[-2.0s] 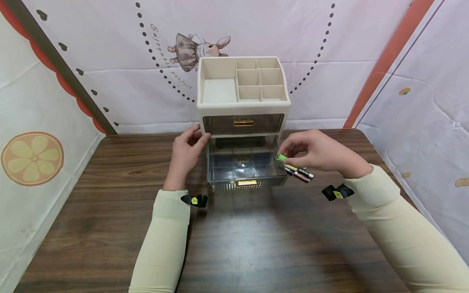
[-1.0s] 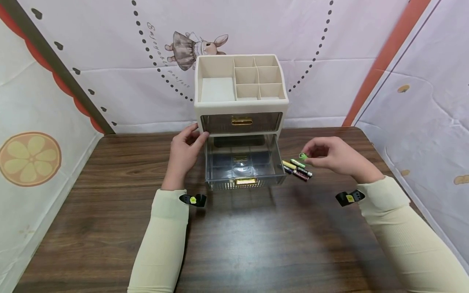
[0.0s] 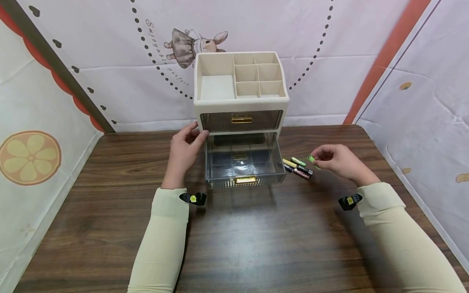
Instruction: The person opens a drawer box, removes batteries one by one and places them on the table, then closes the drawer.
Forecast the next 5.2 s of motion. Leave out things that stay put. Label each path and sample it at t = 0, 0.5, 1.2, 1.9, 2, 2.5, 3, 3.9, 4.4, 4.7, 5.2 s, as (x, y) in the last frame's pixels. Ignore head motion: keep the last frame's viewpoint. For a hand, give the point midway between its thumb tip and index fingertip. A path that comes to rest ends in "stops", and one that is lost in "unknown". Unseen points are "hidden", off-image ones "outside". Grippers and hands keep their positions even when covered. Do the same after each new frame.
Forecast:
clear drawer with gold handle: (245, 164) (245, 164) (245, 164) (245, 164) (245, 164) (245, 164) (245, 164) (245, 163) (243, 161) (243, 159) (242, 150)
right hand: (310, 161) (312, 164) (311, 166) (310, 166) (310, 166) (309, 163) (295, 160) (278, 175) (277, 169) (277, 163) (272, 151)

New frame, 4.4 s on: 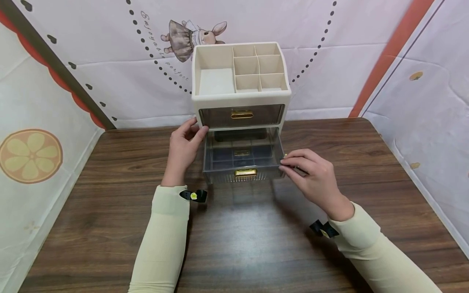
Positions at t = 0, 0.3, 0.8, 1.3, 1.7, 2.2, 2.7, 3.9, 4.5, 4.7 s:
clear drawer with gold handle: (244, 158) (244, 156) (243, 147) (242, 139) (241, 137) stops
right hand: (279, 166) (278, 161) (273, 148) (270, 133) (268, 130) (261, 130) (260, 131) (237, 152) (234, 150) (233, 150)

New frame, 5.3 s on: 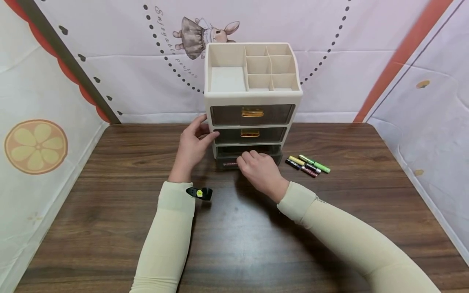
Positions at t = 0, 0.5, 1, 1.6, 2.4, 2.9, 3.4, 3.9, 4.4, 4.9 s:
clear drawer with gold handle: (248, 159) (250, 165) (251, 173) stops
right hand: (242, 160) (243, 173) (244, 187) (249, 190) (250, 191) (238, 188) (238, 173) (233, 171) (234, 180) (237, 179)

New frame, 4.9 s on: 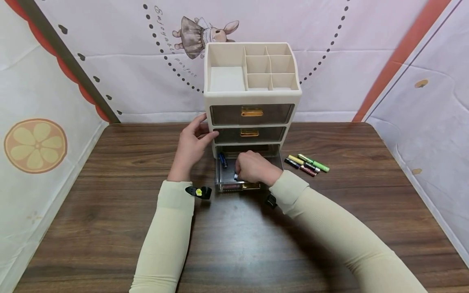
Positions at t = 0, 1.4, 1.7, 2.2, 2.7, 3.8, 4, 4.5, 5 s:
white battery: (237, 176) (262, 166) (276, 165) (291, 164) (297, 168) (299, 170) (301, 170) hidden hidden
right hand: (237, 179) (260, 168) (274, 167) (290, 167) (295, 169) (297, 171) (297, 171) (292, 165) (278, 163)

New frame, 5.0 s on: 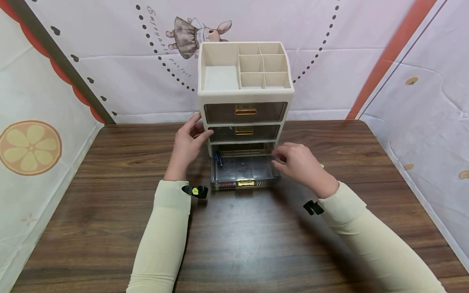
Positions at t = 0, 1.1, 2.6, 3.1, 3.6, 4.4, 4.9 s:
red battery: (228, 185) (228, 185) (228, 185) (226, 179) (228, 174) (237, 167) (251, 165)
right hand: (272, 161) (235, 167) (222, 179) (222, 178) (225, 174) (234, 170) (248, 168)

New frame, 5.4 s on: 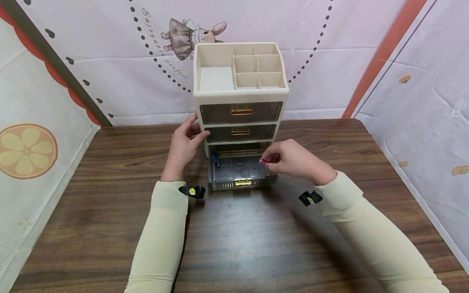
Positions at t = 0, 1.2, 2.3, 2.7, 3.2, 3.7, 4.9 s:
red battery: (265, 162) (293, 171) (293, 174) (294, 178) (294, 178) hidden hidden
right hand: (263, 165) (290, 175) (289, 178) (289, 174) (285, 167) (271, 163) (235, 151)

